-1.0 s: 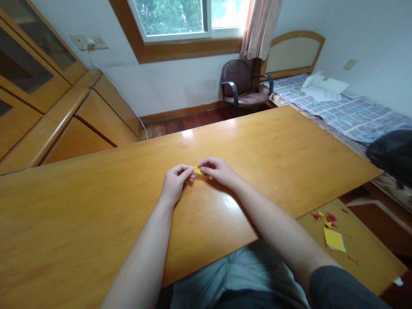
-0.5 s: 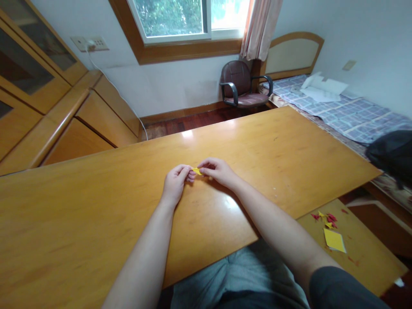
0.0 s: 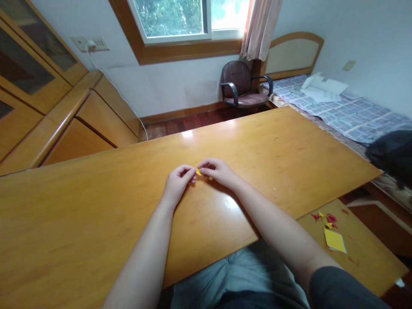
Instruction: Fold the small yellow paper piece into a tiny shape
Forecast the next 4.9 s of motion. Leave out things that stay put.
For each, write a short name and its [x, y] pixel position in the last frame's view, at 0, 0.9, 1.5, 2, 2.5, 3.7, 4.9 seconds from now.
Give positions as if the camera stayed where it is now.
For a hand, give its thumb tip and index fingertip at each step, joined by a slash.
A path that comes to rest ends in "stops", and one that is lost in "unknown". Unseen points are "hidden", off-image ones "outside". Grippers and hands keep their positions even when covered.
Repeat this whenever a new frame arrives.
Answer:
left hand: [196, 171]/[195, 173] [197, 172]/[196, 173] [194, 170]/[193, 173] [188, 167]/[188, 168] [195, 171]/[195, 170] stops

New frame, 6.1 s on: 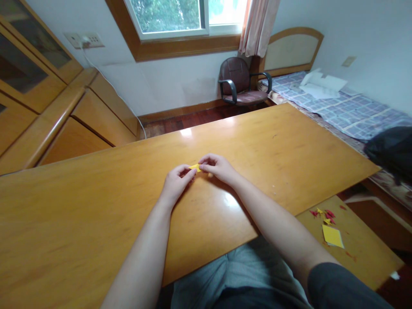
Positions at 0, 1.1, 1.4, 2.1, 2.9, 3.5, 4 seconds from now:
left hand: [197, 171]/[194, 174] [193, 172]/[196, 176] [190, 170]/[196, 176] [193, 169]/[193, 174] [195, 170]/[195, 169] [194, 171]/[195, 176] [188, 168]/[189, 173]

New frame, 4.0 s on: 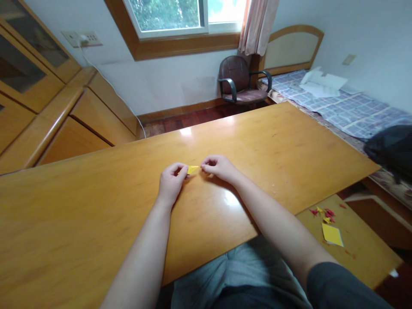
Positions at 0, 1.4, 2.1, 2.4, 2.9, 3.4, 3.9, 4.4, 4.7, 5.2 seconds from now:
left hand: [188, 167]/[189, 173] [196, 172]/[194, 175] [197, 171]/[194, 176] [197, 172]/[195, 176] [197, 172]/[195, 176] [198, 172]/[195, 176] [194, 169]/[195, 170] [198, 173]/[198, 170] [197, 172]/[196, 173] [194, 171]/[193, 172]

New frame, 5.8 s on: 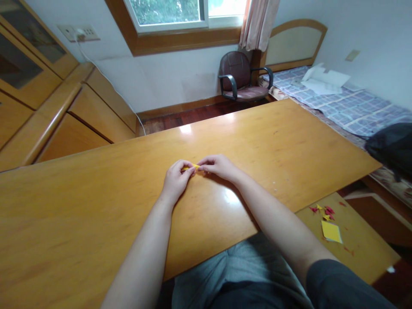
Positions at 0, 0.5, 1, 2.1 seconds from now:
left hand: [194, 168]/[193, 169] [194, 168]/[193, 169] [195, 168]/[193, 169] [195, 167]/[187, 163]

